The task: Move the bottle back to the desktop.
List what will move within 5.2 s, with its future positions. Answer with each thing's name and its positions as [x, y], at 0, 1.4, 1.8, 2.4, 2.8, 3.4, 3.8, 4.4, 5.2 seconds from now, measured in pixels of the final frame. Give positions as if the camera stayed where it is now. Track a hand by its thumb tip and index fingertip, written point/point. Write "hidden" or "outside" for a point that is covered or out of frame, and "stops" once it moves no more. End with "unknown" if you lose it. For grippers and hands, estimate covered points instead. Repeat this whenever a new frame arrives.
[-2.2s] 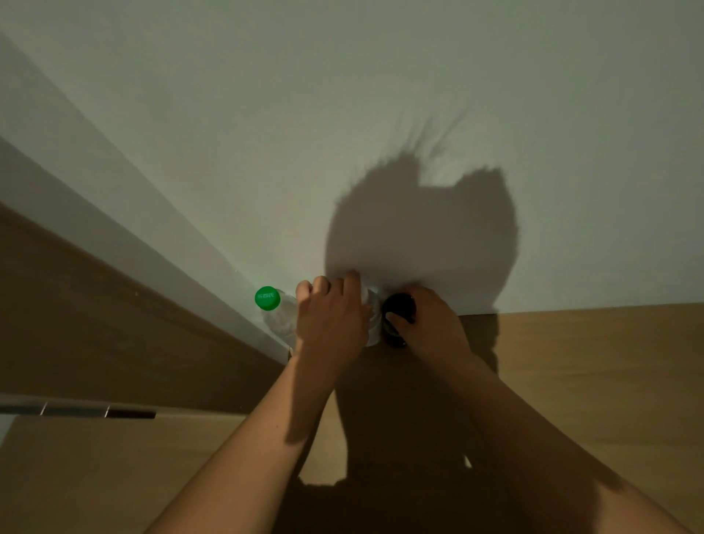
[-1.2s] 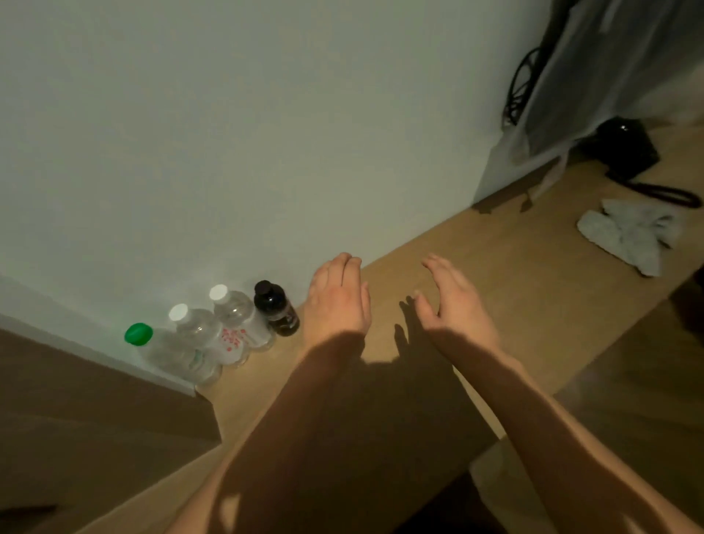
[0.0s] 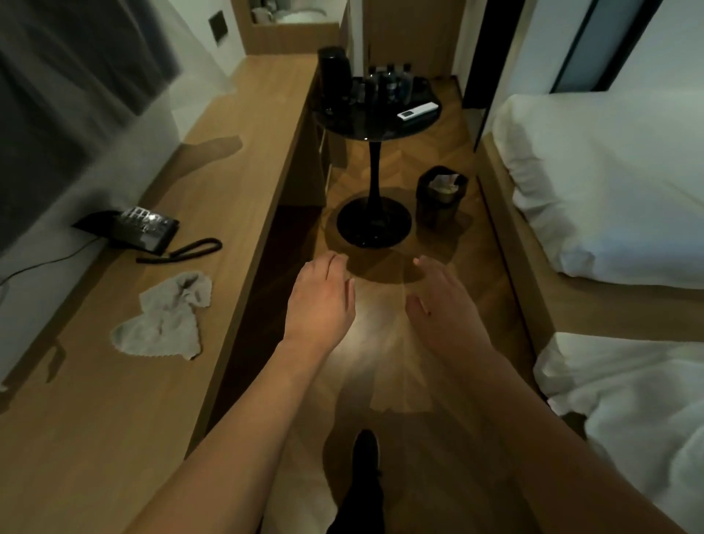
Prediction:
small black bottle: [372, 88] [372, 88] [372, 88] [372, 87] [355, 67] [281, 92] [259, 132] [355, 206] [464, 418]
small black bottle: [389, 87] [389, 87] [389, 87] [387, 85] [374, 63] [303, 82] [274, 118] [330, 189] [382, 374]
left hand: [353, 279]/[344, 257] [392, 79]/[385, 73] [374, 60]/[367, 57] [376, 72]/[368, 71] [357, 52]/[349, 51] [278, 71]/[268, 72] [253, 105]/[241, 113] [356, 171]/[355, 178] [473, 396]/[487, 412]
right hand: [408, 291]/[415, 255] [424, 77]/[425, 65] [408, 54]/[407, 47] [383, 70]/[387, 69] [369, 49]/[370, 48] [295, 67]/[290, 65] [269, 103]/[259, 99] [337, 169]/[327, 166] [402, 363]/[385, 370]

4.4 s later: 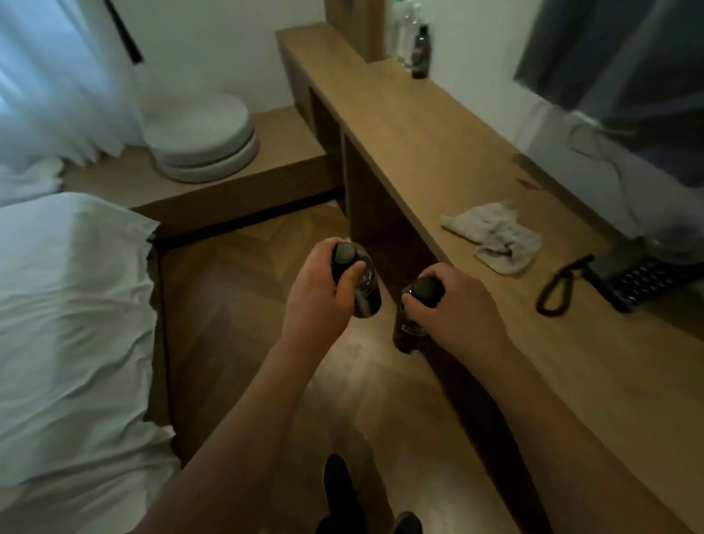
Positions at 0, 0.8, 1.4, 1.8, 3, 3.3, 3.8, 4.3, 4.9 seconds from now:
small black bottle: [359, 282] [224, 169] [190, 91] [169, 53] [250, 5] [289, 11] [346, 27] [412, 38] [436, 61]
small black bottle: [415, 316] [273, 178] [226, 96] [196, 52] outside outside [339, 10] [389, 31] [420, 39]
left hand: [358, 265]/[351, 248] [216, 144]/[209, 135] [178, 66]/[174, 62] [157, 27]/[154, 26] outside outside [347, 2]/[354, 1] [415, 15]/[417, 15] [439, 41]/[438, 39]
right hand: [403, 297]/[415, 285] [260, 160]/[267, 151] [212, 80]/[218, 73] [186, 37]/[191, 33] outside outside [349, 13]/[353, 12] [395, 35]/[401, 35] [425, 45]/[431, 45]

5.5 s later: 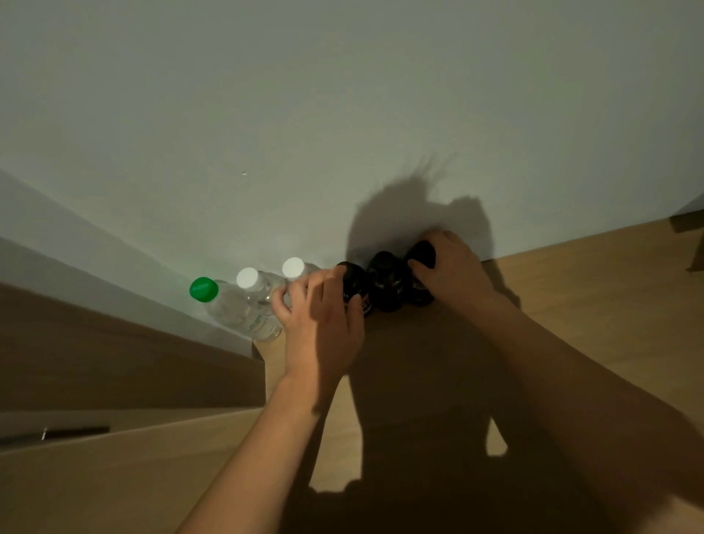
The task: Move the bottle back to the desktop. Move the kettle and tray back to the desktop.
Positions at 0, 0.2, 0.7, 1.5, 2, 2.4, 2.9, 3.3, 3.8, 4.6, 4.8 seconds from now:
left hand: [349, 296]/[341, 272] [371, 294]/[362, 271] [524, 314]/[525, 287] unknown
right hand: [410, 262]/[419, 247] [414, 267]/[428, 237] [617, 348]/[647, 311] unknown

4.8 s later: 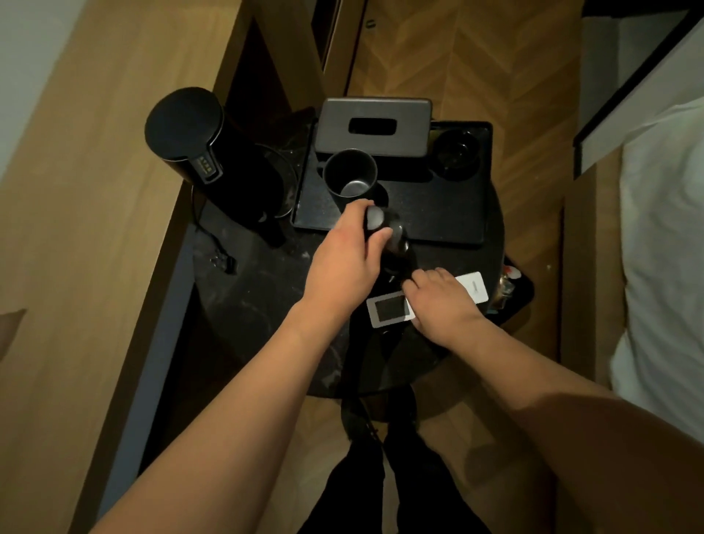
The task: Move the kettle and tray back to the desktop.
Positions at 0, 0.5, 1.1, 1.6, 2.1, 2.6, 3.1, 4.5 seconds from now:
small black bottle: [386, 233] [197, 300] outside outside outside hidden hidden hidden
white remote control: [427, 299] [313, 313] outside outside outside hidden hidden hidden
left hand: [386, 228]/[375, 204] [167, 301]/[142, 272] outside outside unknown
right hand: [413, 314]/[405, 286] [285, 320]/[316, 288] outside outside outside unknown

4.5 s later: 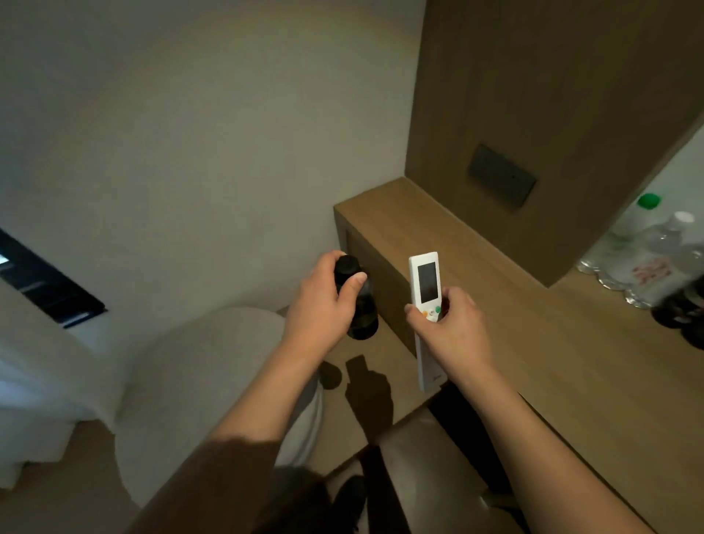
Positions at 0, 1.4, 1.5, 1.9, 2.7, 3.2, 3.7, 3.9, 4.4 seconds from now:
small black bottle: [357, 299] outside outside outside outside outside outside outside outside
white remote control: [429, 318] outside outside outside outside outside outside outside outside
left hand: [361, 271]/[349, 257] outside outside outside outside outside outside outside outside
right hand: [408, 304]/[431, 295] outside outside outside outside outside outside outside outside

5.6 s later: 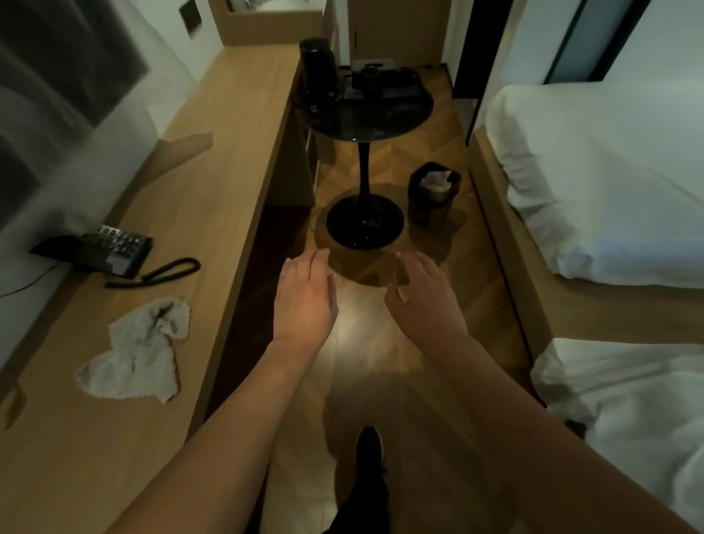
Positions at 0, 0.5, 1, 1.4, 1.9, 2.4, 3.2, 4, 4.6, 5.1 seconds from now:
black electric kettle: [319, 70] [319, 70] [319, 70] [319, 70] [319, 70] [317, 69] [336, 32] [336, 40] [305, 41] [243, 71]
round kettle base with cord: hidden hidden hidden hidden hidden hidden [320, 88] [318, 94] [295, 81] [259, 111]
left hand: [332, 275]/[324, 250] [348, 160]/[342, 146] [348, 98]/[340, 88] [327, 84]/[319, 78] [315, 77]/[307, 74] [307, 83]/[301, 83] [326, 88]/[312, 77] [323, 92]/[310, 89] [301, 76]/[277, 76] [261, 105]/[231, 109]
right hand: [391, 283]/[399, 251] [391, 168]/[395, 149] [379, 98]/[381, 86] [354, 77]/[357, 67] [330, 48]/[334, 43] [322, 56]/[329, 60] [338, 21]/[341, 24] [339, 30]/[342, 32] [314, 26]/[317, 29] [263, 46]/[260, 49]

